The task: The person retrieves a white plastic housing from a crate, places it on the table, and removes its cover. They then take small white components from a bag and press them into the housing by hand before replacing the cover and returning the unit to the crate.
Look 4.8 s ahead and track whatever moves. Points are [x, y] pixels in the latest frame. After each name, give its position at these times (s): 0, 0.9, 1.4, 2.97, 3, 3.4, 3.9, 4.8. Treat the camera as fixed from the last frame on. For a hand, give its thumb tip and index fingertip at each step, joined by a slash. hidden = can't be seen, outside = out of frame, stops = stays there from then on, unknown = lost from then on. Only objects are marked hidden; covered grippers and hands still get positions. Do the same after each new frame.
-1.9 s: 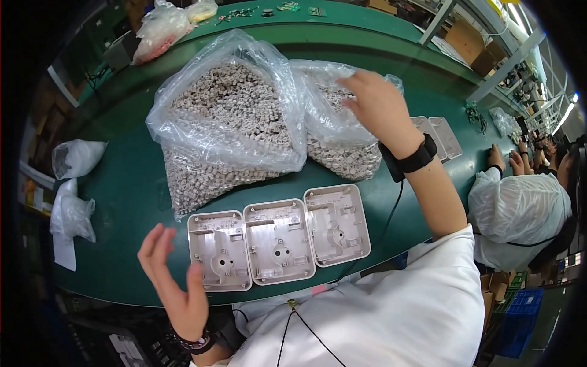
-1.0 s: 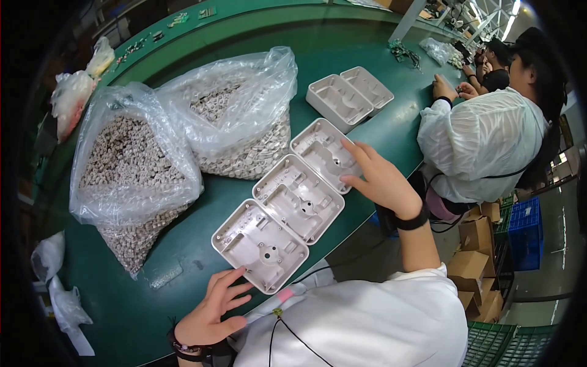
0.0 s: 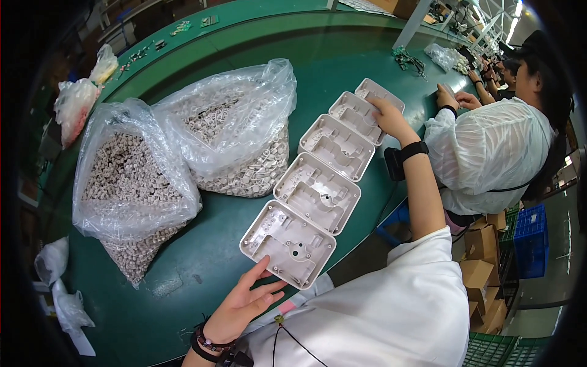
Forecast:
white plastic housing: [288, 244] [340, 106] stops
white plastic housing: [317, 194] [366, 92] stops
white plastic housing: [337, 147] [382, 81] [389, 81] stops
white plastic housing: [356, 117] [405, 77] hidden hidden hidden hidden hidden [385, 80]
white plastic housing: [381, 96] [416, 76] hidden hidden hidden hidden hidden hidden
white plastic housing: hidden hidden hidden outside outside outside [105, 352] [130, 323]
white plastic housing: hidden hidden hidden outside outside outside [137, 350] [167, 283]
left hand: [270, 294]/[267, 260] [339, 130]/[333, 120] [272, 298]/[267, 279] outside outside outside [158, 358]/[96, 308] [195, 278]/[158, 258]
right hand: [374, 111]/[367, 102] [389, 114]/[384, 111] [391, 122]/[385, 114] [197, 334]/[174, 327] [202, 332]/[177, 323] [204, 331]/[184, 332] [174, 344]/[125, 278] [226, 298]/[218, 252]

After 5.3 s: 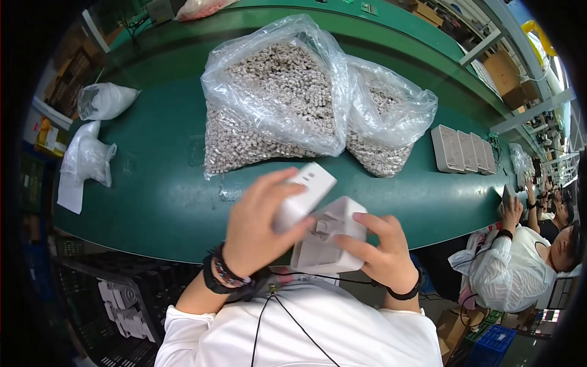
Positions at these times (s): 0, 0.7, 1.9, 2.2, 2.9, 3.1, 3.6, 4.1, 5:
white plastic housing: [332, 237] [380, 211] [387, 211] stops
white plastic housing: [304, 195] [333, 212] [339, 216] stops
white plastic housing: hidden hidden [134, 306] [123, 297] [135, 297] [138, 297] [147, 297] [155, 303] [176, 223]
white plastic housing: hidden hidden [141, 309] [130, 301] [143, 301] [147, 301] [157, 302] [167, 308] [206, 267]
left hand: [302, 218]/[297, 184] [326, 213]/[313, 188] [137, 301]/[114, 293] [132, 302]/[115, 292] [128, 302]/[119, 302] [133, 305]/[121, 305] [153, 306]/[134, 295] [157, 310]/[141, 292] [180, 294]/[153, 211]
right hand: [355, 251]/[342, 235] [345, 254]/[360, 232] [272, 254]/[264, 230] [273, 251]/[266, 226] [270, 254]/[263, 230] [267, 255]/[260, 233] [254, 252]/[240, 233] [252, 253]/[238, 234] [242, 300]/[252, 194]

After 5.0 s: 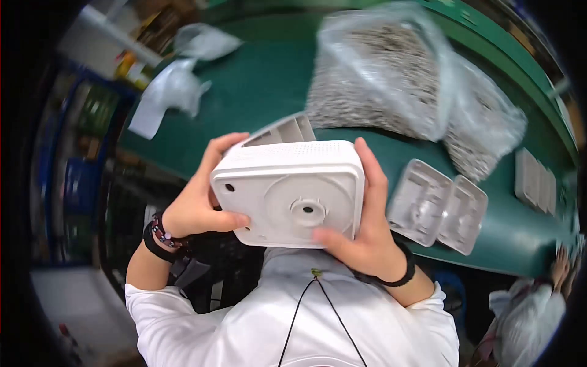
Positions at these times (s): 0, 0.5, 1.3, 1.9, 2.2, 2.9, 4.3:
white plastic housing: [280, 135] [306, 172] [369, 169] [381, 183] stops
white plastic housing: [289, 195] [313, 271] [313, 297] [338, 190] [294, 159] [342, 154] [342, 154]
white plastic housing: hidden hidden hidden hidden hidden [165, 289] [211, 267]
white plastic housing: hidden hidden hidden hidden hidden [157, 280] [200, 258]
left hand: [247, 216]/[246, 133] [277, 136]/[279, 149] [349, 175]/[339, 160] [301, 183]/[299, 151] [268, 150]/[268, 136] [91, 227]/[86, 226] [200, 267]/[189, 251]
right hand: [316, 239]/[362, 136] [344, 287]/[359, 244] [347, 307]/[331, 289] [336, 233]/[322, 232] [329, 244]/[319, 238] [290, 231]/[271, 211] [294, 216]/[276, 204]

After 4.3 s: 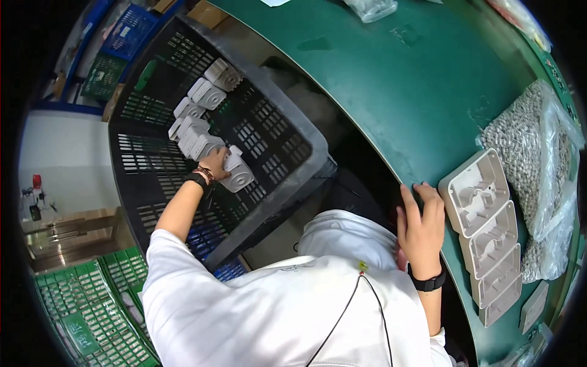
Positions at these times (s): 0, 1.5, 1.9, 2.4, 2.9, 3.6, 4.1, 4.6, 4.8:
white plastic housing: [238, 177] [476, 195] [520, 199] [503, 145] [466, 107] [457, 136] stops
white plastic housing: [230, 161] [512, 191] [522, 180] [538, 146] [546, 307] [506, 320] stops
left hand: [228, 173]/[226, 150] [500, 179]/[509, 146] [546, 184]/[533, 142] [505, 92]/[508, 106] [452, 68]/[446, 52] [454, 72]/[437, 60] [193, 119]/[184, 105] [219, 154]/[201, 135] [212, 159]/[206, 141]
right hand: [409, 209]/[409, 188] [502, 221]/[533, 225] [512, 219]/[552, 245] [532, 186]/[567, 215] [530, 343]/[537, 321] [484, 343]/[489, 344] [491, 351]/[492, 343] [496, 347]/[493, 347] [490, 347]/[486, 351]

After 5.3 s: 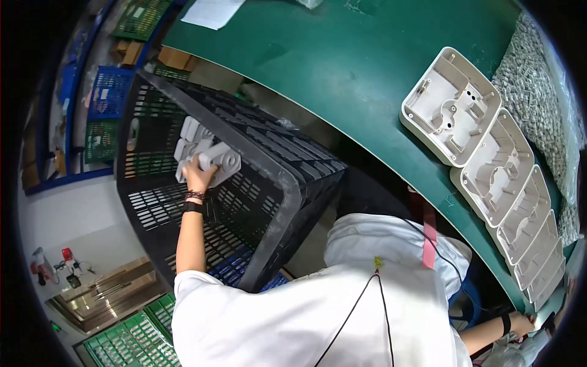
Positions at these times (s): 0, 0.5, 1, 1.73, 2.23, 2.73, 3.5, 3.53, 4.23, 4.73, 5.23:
white plastic housing: [223, 165] outside [570, 236] [534, 173] [373, 40] [394, 54] [388, 57] stops
white plastic housing: [214, 155] [190, 114] [531, 271] hidden hidden hidden [466, 16] stops
white plastic housing: hidden hidden hidden hidden hidden hidden hidden hidden hidden [153, 206] [189, 170]
white plastic housing: hidden hidden hidden hidden hidden hidden hidden hidden hidden [161, 213] [205, 176]
left hand: [215, 170]/[200, 157] [112, 189]/[104, 142] [524, 237]/[557, 182] [517, 127]/[495, 70] [349, 13]/[343, 13] [379, 22]/[354, 22] [114, 132]/[120, 124] [99, 139]/[105, 132] unknown
right hand: [532, 321]/[530, 320] [549, 312]/[560, 278] [511, 252]/[542, 224] unknown

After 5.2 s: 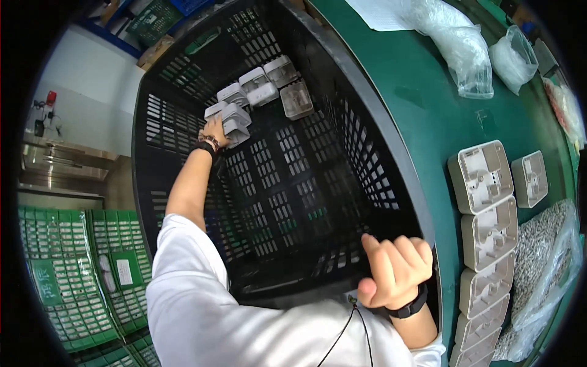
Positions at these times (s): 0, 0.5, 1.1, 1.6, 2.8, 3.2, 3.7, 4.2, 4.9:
white plastic housing: [225, 115] [220, 114] [234, 144] [189, 58] [499, 105] [539, 161] [531, 155] stops
white plastic housing: [235, 131] [235, 124] [248, 176] [253, 123] [464, 346] [492, 313] [561, 192] [421, 82] [452, 113]
left hand: [226, 140]/[219, 115] [237, 139]/[225, 113] [246, 154]/[246, 146] [204, 94]/[200, 80] [484, 106]/[496, 109] [539, 190]/[553, 191] [544, 114]/[554, 92] [385, 45]/[385, 40] [420, 65]/[412, 60]
right hand: [361, 277]/[370, 238] [366, 275]/[364, 237] [358, 256]/[362, 236] [356, 249]/[391, 221] outside outside/[507, 355] [479, 365]/[501, 349] outside outside

